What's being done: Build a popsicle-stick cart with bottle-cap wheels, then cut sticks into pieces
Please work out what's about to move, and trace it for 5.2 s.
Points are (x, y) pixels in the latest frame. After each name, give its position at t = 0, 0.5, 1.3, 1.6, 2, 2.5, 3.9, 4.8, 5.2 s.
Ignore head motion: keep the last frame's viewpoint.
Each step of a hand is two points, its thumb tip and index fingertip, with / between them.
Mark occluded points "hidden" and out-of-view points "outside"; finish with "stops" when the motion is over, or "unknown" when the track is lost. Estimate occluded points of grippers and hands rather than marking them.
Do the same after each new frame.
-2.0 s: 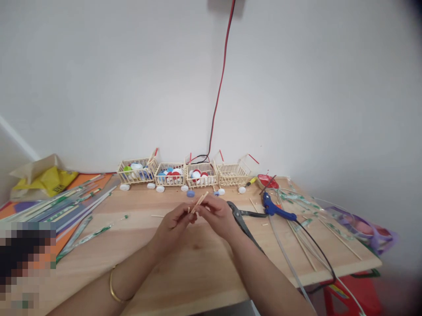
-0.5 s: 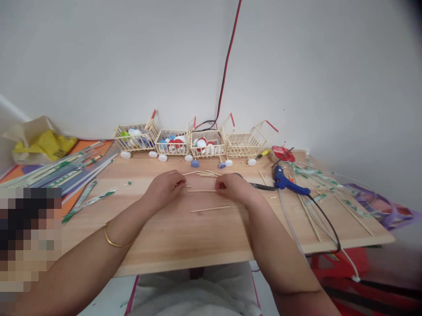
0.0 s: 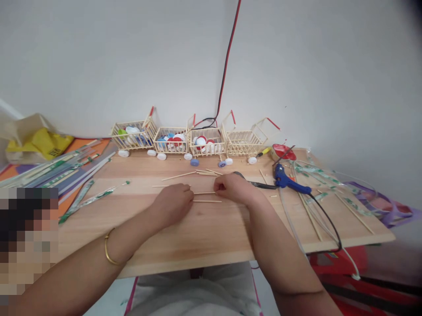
long thin wooden stick: (205, 201) (197, 205) (180, 182) (179, 181) (191, 176) (195, 178) (205, 172) (192, 187) (190, 180)
long thin wooden stick: (204, 193) (198, 203) (180, 181) (178, 179) (189, 174) (193, 179) (204, 170) (192, 184) (190, 178)
long thin wooden stick: (179, 176) (179, 176) (179, 176) (175, 181) (185, 179) (190, 184) (207, 171) (193, 183) (189, 175)
long thin wooden stick: (167, 186) (167, 186) (174, 186) (177, 186) (187, 177) (191, 180) (204, 170) (192, 183) (190, 176)
left hand: (192, 201)/(189, 205) (187, 204)/(187, 207) (167, 187)/(168, 188) (167, 187)/(169, 189) (188, 186)/(190, 186) (196, 190)/(200, 191) (194, 184)/(195, 192) (187, 182)/(182, 185) (183, 175)/(180, 176)
right hand: (220, 192)/(217, 194) (211, 206)/(209, 204) (201, 188)/(200, 187) (201, 188)/(200, 188) (190, 185)/(188, 180) (190, 186)/(192, 187) (197, 172)/(198, 181) (202, 187)/(206, 195) (205, 180)/(208, 190)

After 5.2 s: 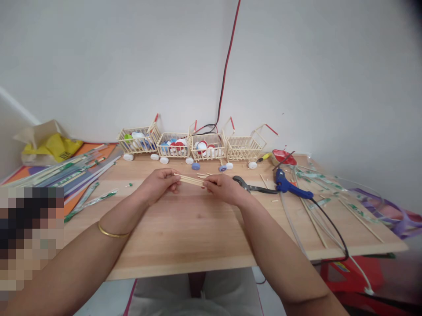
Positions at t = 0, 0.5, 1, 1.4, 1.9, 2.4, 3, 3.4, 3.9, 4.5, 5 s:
long thin wooden stick: (191, 183) (191, 181) (193, 183) (195, 197) (193, 183) (194, 191) (196, 196) (196, 196) (198, 197) stops
long thin wooden stick: (191, 181) (191, 180) (193, 181) (194, 192) (194, 182) (194, 188) stops
long thin wooden stick: (190, 176) (190, 176) (192, 179) (191, 187) (182, 174) stops
long thin wooden stick: (191, 178) (191, 178) (193, 180) (193, 189) (183, 175) (187, 180) stops
left hand: (184, 177)/(181, 179) (183, 174)/(179, 179) (185, 181)/(182, 187) (185, 189)/(181, 192) (171, 172)/(174, 174) (178, 177)/(180, 178) (183, 183)/(186, 185) (180, 185)/(184, 185) (185, 190)/(188, 192) (186, 194)/(186, 199) (186, 197)/(186, 199)
right hand: (205, 183)/(209, 193) (205, 181)/(208, 190) (205, 181)/(207, 187) (206, 192)/(206, 196) (208, 187)/(208, 193) (209, 193)/(206, 196) (209, 194)/(207, 196) (211, 193)/(208, 194) (212, 190)/(210, 192) stops

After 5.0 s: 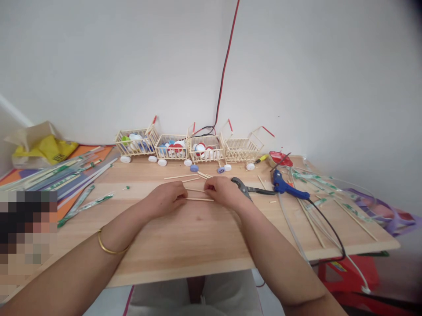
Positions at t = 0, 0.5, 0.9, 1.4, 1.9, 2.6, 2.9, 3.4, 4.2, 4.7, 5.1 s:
long thin wooden stick: (198, 199) (198, 204) (197, 199) (199, 201) (197, 204) (194, 196) (192, 195) (190, 196) (190, 196) (188, 193) (184, 189)
long thin wooden stick: (196, 190) (196, 192) (196, 191) (196, 189) (195, 193) (193, 194) (192, 193) (190, 192) (191, 192) (187, 191) (184, 188)
long thin wooden stick: (181, 176) (181, 176) (181, 176) (181, 176) (181, 176) (181, 176) (181, 176) (181, 176) (187, 187) (185, 191) (182, 188)
long thin wooden stick: (189, 180) (189, 180) (189, 180) (189, 180) (189, 180) (189, 180) (189, 180) (189, 180) (189, 187) (187, 192) (183, 189)
left hand: (184, 199)/(185, 201) (183, 198)/(183, 202) (183, 200)/(183, 202) (182, 198)/(182, 202) (184, 198)/(184, 203) (181, 195)/(181, 199) (181, 194)/(179, 196) (179, 184)/(181, 184) (186, 192)/(185, 184) (178, 195)/(178, 198) (173, 189)/(172, 193)
right hand: (209, 191)/(207, 194) (208, 192)/(206, 195) (208, 192)/(206, 195) (210, 190)/(207, 193) (208, 188)/(205, 191) (210, 187)/(207, 188) (206, 195)/(204, 196) (212, 181)/(209, 183) (213, 178)/(211, 177) (214, 179)/(212, 179) (216, 181)/(212, 181)

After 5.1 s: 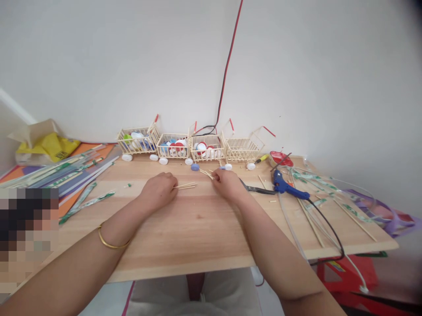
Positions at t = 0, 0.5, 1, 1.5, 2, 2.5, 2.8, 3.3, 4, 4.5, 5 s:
long thin wooden stick: (185, 188) (184, 184) (183, 182) (187, 187) (185, 186) (187, 190) (187, 191) (182, 193) (184, 193) (187, 198) (186, 202)
long thin wooden stick: (185, 186) (183, 182) (184, 180) (187, 185) (186, 183) (187, 188) (187, 189) (182, 188) (185, 189) (188, 195) (186, 198)
long thin wooden stick: (185, 185) (184, 181) (185, 180) (189, 183) (186, 182) (187, 182) (188, 183) (182, 182) (186, 179) (187, 175) (189, 183)
long thin wooden stick: (185, 187) (184, 183) (184, 181) (187, 185) (186, 185) (187, 185) (187, 187) (182, 186) (186, 185) (188, 193) (186, 195)
short thin wooden stick: (208, 173) (211, 174) (213, 171) (215, 169) stops
left hand: (174, 187)/(173, 191) (174, 187)/(174, 190) (175, 183)/(175, 186) (179, 184)/(182, 186) (177, 183)/(182, 184) (176, 182)/(179, 184) (178, 185)/(182, 188) (161, 179)/(165, 181) (172, 183)/(177, 181) (175, 194)/(180, 196) (177, 186)/(181, 190)
right hand: (217, 180)/(213, 180) (216, 181)/(212, 182) (209, 180)/(206, 178) (198, 187)/(194, 184) (214, 177)/(212, 177) (200, 186)/(196, 186) (198, 188)/(194, 190) (204, 184)/(198, 185) (200, 187)/(195, 181) (204, 195)/(200, 197) (204, 201)/(200, 202)

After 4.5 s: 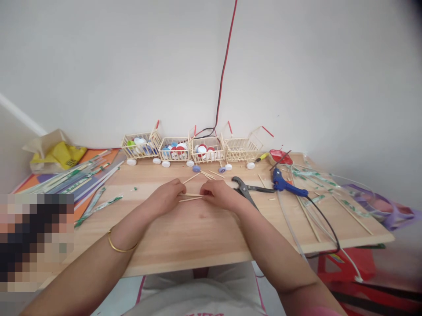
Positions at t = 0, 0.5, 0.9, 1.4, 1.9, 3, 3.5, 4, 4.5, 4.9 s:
long thin wooden stick: (190, 199) (189, 203) (189, 214) stops
long thin wooden stick: (191, 196) (189, 199) (188, 212) (192, 208) stops
long thin wooden stick: (189, 179) (191, 186) (195, 191) (193, 190) (193, 189) (195, 189) stops
long thin wooden stick: (191, 195) (189, 198) (190, 199) (191, 201) (200, 199) stops
left hand: (179, 195)/(184, 198) (180, 188)/(183, 191) (185, 190)/(189, 193) (182, 183)/(186, 182) (176, 199)/(175, 201) (178, 196)/(178, 200) stops
right hand: (206, 196)/(202, 198) (206, 202)/(202, 202) (209, 211)/(206, 213) (209, 201)/(207, 203) (211, 189)/(207, 187) (212, 189)/(210, 191) (212, 189)/(210, 191) (216, 187)/(213, 188) (216, 189)/(213, 191) (215, 189)/(212, 192)

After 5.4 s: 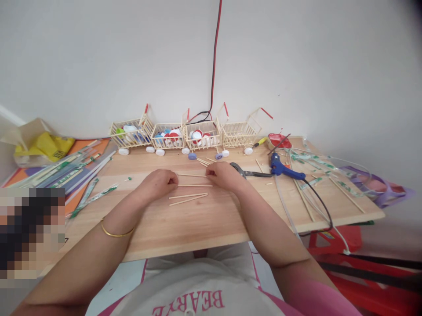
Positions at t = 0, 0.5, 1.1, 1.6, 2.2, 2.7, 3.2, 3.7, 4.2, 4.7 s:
short thin wooden stick: (203, 163) (203, 163) (204, 163) (192, 175) (185, 174) (180, 169) (173, 174) (174, 177) (177, 178) (178, 177)
left hand: (174, 185)/(175, 188) (174, 185)/(175, 187) (176, 185)/(175, 186) (189, 180)/(190, 181) (188, 175)/(186, 176) (186, 169)/(181, 172) (177, 175)/(175, 175) (176, 176)/(176, 181) stops
right hand: (211, 176)/(208, 178) (219, 166)/(215, 168) (214, 166)/(213, 168) (198, 174)/(194, 175) (203, 162)/(199, 162) (213, 160)/(211, 162) (213, 167)/(210, 167) (213, 167)/(210, 168) (202, 175)/(200, 176) (202, 173)/(200, 175)

